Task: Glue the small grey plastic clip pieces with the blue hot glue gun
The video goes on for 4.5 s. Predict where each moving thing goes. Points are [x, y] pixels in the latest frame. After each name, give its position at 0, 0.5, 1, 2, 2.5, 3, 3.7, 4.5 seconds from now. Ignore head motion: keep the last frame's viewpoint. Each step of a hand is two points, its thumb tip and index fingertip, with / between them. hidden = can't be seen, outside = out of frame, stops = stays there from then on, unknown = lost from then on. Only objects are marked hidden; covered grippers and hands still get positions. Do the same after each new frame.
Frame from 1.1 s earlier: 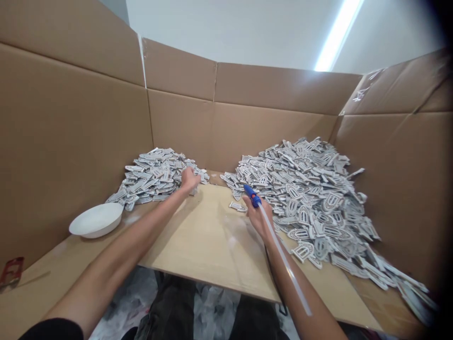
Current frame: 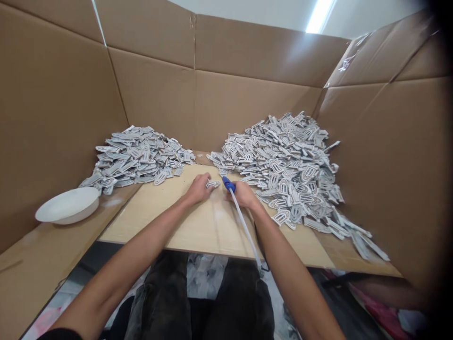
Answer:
blue hot glue gun: [229, 184] [235, 175] [232, 176] [233, 173] [231, 175] [228, 177] [226, 178] [235, 173]
small grey plastic clip: [212, 184] [210, 176] [212, 179] [216, 183] [216, 179] [208, 176] [208, 175] [203, 174]
left hand: [213, 186]/[211, 181] [218, 181]/[213, 179] [223, 187]/[216, 181] [223, 195]/[224, 184] [221, 181]/[216, 183] [214, 175]/[211, 174] [214, 177]/[211, 176] [207, 177]/[202, 175]
right hand: [227, 197]/[229, 193] [227, 186]/[230, 186] [222, 184]/[225, 188] [222, 180]/[226, 181] [220, 178]/[229, 182] [219, 177]/[223, 192] [216, 179]/[224, 193] [225, 172]/[229, 185]

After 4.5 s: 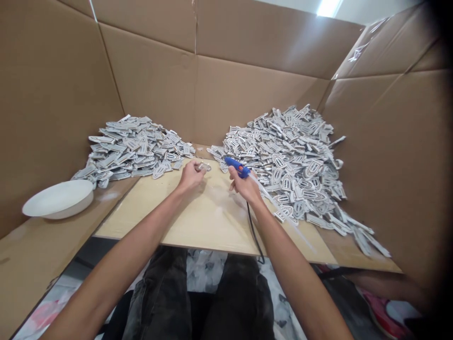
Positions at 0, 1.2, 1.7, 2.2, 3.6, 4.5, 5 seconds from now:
blue hot glue gun: [238, 167] [228, 173] [228, 173] [243, 165] [238, 176] [236, 170] [228, 176]
small grey plastic clip: hidden hidden hidden hidden hidden [220, 181] [200, 169]
left hand: [208, 171]/[202, 169] [214, 171]/[208, 172] [212, 172]/[208, 173] [207, 174]/[204, 175] [221, 194]/[217, 192] [228, 181]/[221, 184] [201, 166]/[201, 168]
right hand: [227, 165]/[231, 179] [219, 174]/[224, 187] [218, 175]/[227, 189] [233, 164]/[236, 173] [237, 183]/[239, 182] [226, 180]/[228, 179] [222, 190]/[220, 185]

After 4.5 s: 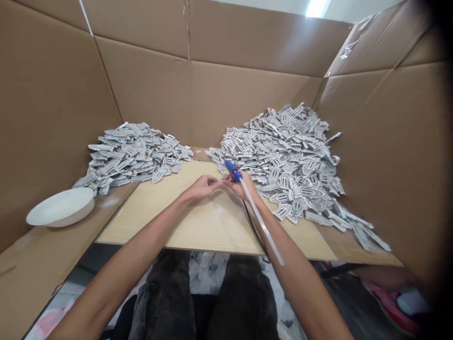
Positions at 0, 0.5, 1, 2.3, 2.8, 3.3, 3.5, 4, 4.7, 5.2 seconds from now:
blue hot glue gun: [233, 171] [225, 178] [228, 175] [224, 174] [231, 169] [232, 168] [232, 168] [229, 170] [227, 172] [226, 173]
small grey plastic clip: [218, 182] [198, 172] hidden [214, 180] [216, 177] [218, 178] [216, 178] [213, 174] [208, 173] [208, 172]
left hand: [226, 182]/[219, 186] [198, 169]/[199, 171] unknown
right hand: [224, 181]/[226, 181] [220, 192]/[218, 187] [222, 188]/[227, 187] [223, 181]/[227, 179] [221, 177]/[225, 175] [220, 177]/[227, 175] [218, 177]/[225, 175] [218, 172]/[223, 177] [221, 170]/[223, 186] [216, 172]/[225, 188]

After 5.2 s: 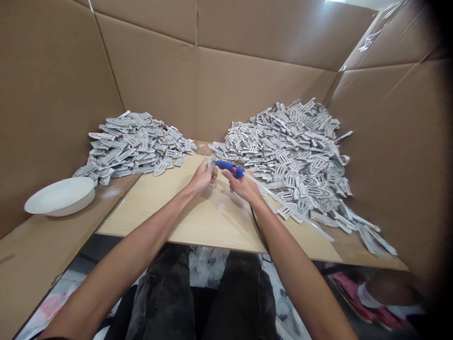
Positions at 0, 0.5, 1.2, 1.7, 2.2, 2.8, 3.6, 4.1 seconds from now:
blue hot glue gun: [231, 168] [226, 166] [236, 167] [232, 169] [233, 169] [233, 169] [241, 162] [244, 161]
left hand: [216, 163]/[215, 165] [213, 165]/[209, 164] [211, 165]/[209, 169] [213, 164]/[211, 169] [215, 165]/[211, 168] [214, 165]/[212, 167] [214, 170]/[211, 173] [178, 145]/[170, 140]
right hand: [221, 167]/[229, 184] [216, 171]/[226, 176] [228, 164]/[230, 180] [224, 168]/[228, 183] [224, 168]/[230, 186] [224, 168]/[232, 185] [231, 162]/[235, 171] [236, 159]/[239, 173]

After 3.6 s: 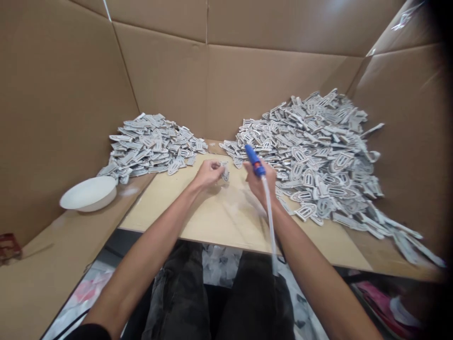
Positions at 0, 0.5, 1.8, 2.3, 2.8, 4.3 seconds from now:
blue hot glue gun: [255, 161] [258, 160] [262, 168] [262, 160] hidden [250, 164]
small grey plastic clip: [224, 174] hidden [162, 174] stops
left hand: [225, 169]/[223, 172] [190, 145]/[182, 140] [216, 176]/[210, 173] [228, 178]/[227, 175] [230, 169]/[224, 169] [239, 176]/[232, 172]
right hand: [244, 161]/[248, 170] [249, 158]/[252, 172] [264, 178]/[262, 170] [258, 170]/[259, 165] unknown

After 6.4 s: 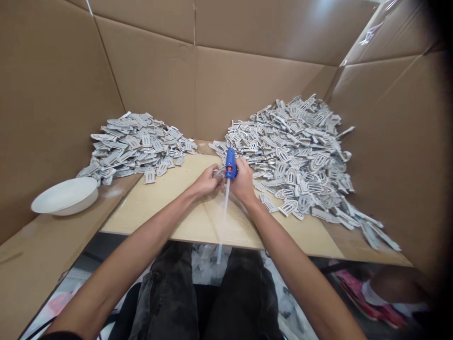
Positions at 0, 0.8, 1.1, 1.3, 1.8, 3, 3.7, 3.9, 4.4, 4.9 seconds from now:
blue hot glue gun: [231, 163] [230, 167] [229, 167] [228, 168] [223, 171] [230, 169] [244, 159] [247, 158] [245, 160] [260, 158]
small grey plastic clip: [219, 173] [212, 167] [210, 164] [211, 163] [211, 165] [212, 171] [210, 175] [207, 179] hidden hidden
left hand: [230, 172]/[222, 173] [218, 170]/[214, 161] [215, 169]/[213, 161] [216, 168]/[214, 162] [214, 173]/[213, 165] [214, 167]/[212, 171] [210, 174]/[208, 176] [205, 170]/[201, 171] [197, 163]/[195, 165] [200, 166]/[195, 168]
right hand: [227, 172]/[232, 172] [221, 165]/[225, 181] [219, 167]/[228, 183] [218, 169]/[228, 182] [215, 173]/[223, 179] [221, 170]/[228, 183] [233, 159]/[238, 169] [237, 156]/[241, 170] [237, 157]/[240, 172] [253, 153]/[249, 170]

